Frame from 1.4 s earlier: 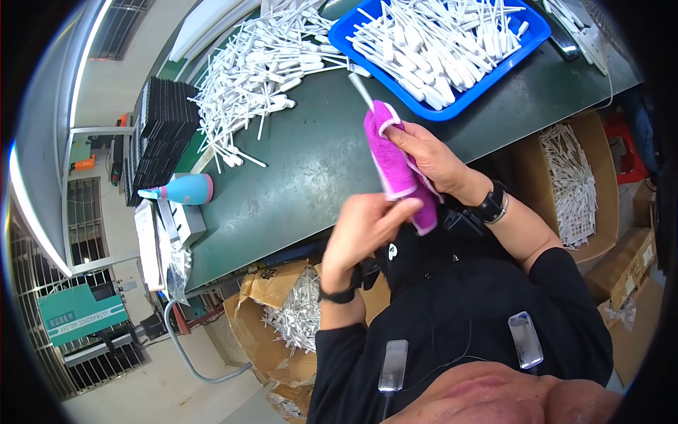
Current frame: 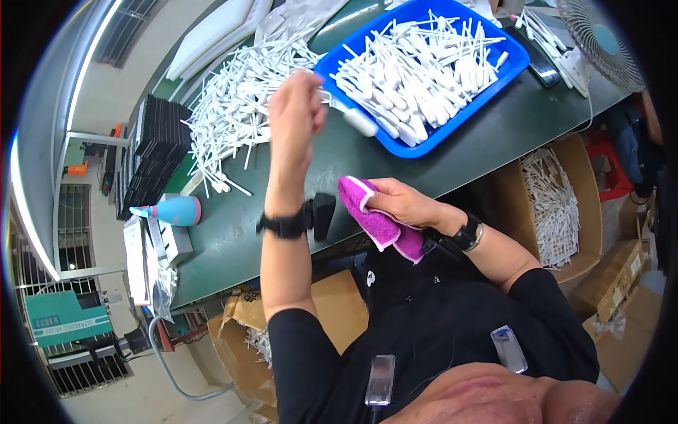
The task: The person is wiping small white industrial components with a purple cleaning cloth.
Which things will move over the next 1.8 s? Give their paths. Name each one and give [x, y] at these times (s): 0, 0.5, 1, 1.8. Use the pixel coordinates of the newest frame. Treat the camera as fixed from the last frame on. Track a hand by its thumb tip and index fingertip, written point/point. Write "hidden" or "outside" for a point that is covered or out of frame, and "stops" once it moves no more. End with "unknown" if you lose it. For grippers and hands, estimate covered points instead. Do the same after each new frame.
purple cleaning cloth: [377, 220] [386, 210] [382, 211] [390, 202]
white plastic stick component: [230, 182] [230, 182] [275, 183] [282, 172]
left hand: [301, 77]/[321, 88] [287, 119]/[286, 130] [269, 181]/[266, 186] [293, 184]/[308, 181]
right hand: [362, 197]/[348, 200] [375, 185]/[362, 190] [374, 184]/[361, 190] [387, 158]/[370, 164]

